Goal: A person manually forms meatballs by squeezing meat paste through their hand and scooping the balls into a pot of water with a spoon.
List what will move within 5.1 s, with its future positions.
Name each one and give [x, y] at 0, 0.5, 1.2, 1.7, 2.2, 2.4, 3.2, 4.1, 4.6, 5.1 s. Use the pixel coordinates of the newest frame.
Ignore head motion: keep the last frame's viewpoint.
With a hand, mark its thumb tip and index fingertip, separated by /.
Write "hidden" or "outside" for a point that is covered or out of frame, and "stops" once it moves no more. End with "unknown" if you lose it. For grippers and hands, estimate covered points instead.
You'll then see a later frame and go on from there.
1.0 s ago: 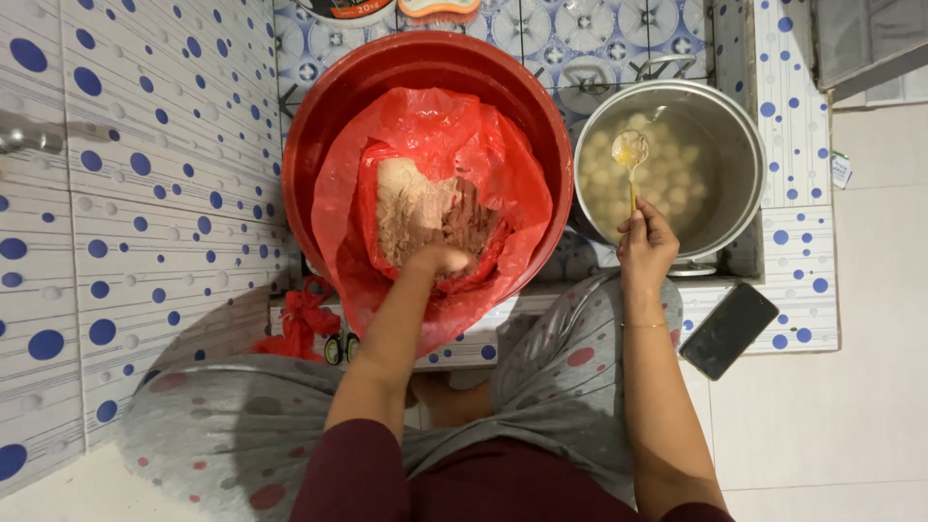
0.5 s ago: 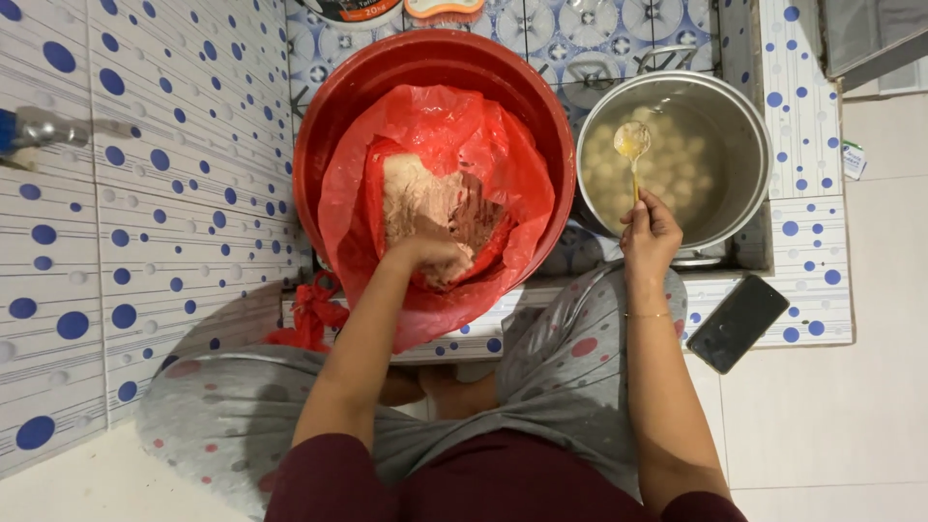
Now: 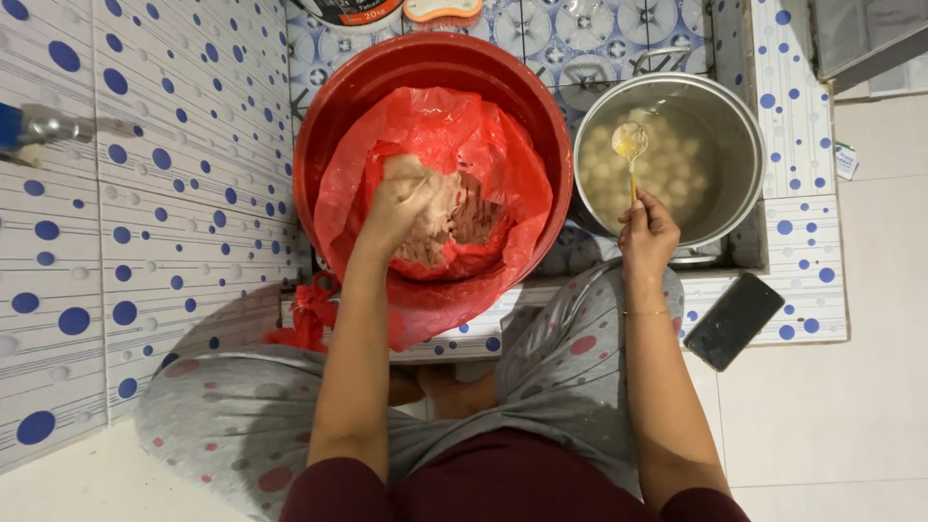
gold metal spoon: [632, 165] [622, 206] [611, 205] [617, 204] [616, 203] [616, 204] [621, 203] [622, 202] [584, 185] [489, 196]
handful of pale meat paste: [418, 191] [382, 217] [389, 204] [408, 225] [422, 227] [418, 230] [422, 228] [431, 228] stops
left hand: [441, 180]/[441, 188] [361, 219]/[395, 202] [406, 186]/[395, 174] [421, 212]/[421, 197] [457, 222]/[445, 207] [454, 224]/[438, 225] [458, 227]/[442, 222] [468, 228]/[450, 225] [465, 211]/[455, 209] [466, 220]/[448, 231]
right hand: [639, 203]/[635, 190] [634, 245]/[633, 233] [620, 243]/[620, 230] [629, 240]/[624, 228] [627, 239]/[622, 226] [626, 240]/[622, 227] [630, 240]/[626, 226] [630, 239]/[627, 226] [605, 236]/[599, 214] [528, 245]/[513, 224]

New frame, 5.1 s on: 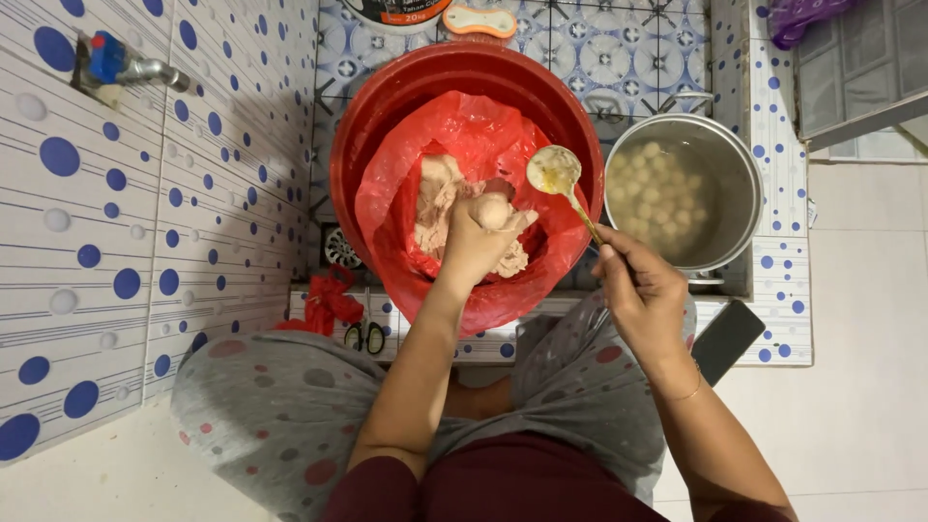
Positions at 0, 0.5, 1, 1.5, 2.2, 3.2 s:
gold metal spoon: [573, 200] [548, 207] [539, 211] [528, 236] [704, 198] [534, 261]
handful of pale meat paste: [496, 226] [498, 226] [497, 232] [477, 230] [474, 226] [498, 217]
pale raw meatball: hidden hidden [494, 213] [506, 221] [693, 185] hidden
left hand: [530, 222]/[512, 231] [547, 226]/[526, 208] [546, 223]/[521, 231] [497, 224]/[498, 223] [494, 223]/[483, 227] [519, 198]/[510, 183]
right hand: [606, 249]/[595, 228] [592, 261]/[576, 242] [588, 266]/[569, 245] [565, 267]/[551, 259] [719, 218]/[713, 210] [570, 289]/[556, 279]

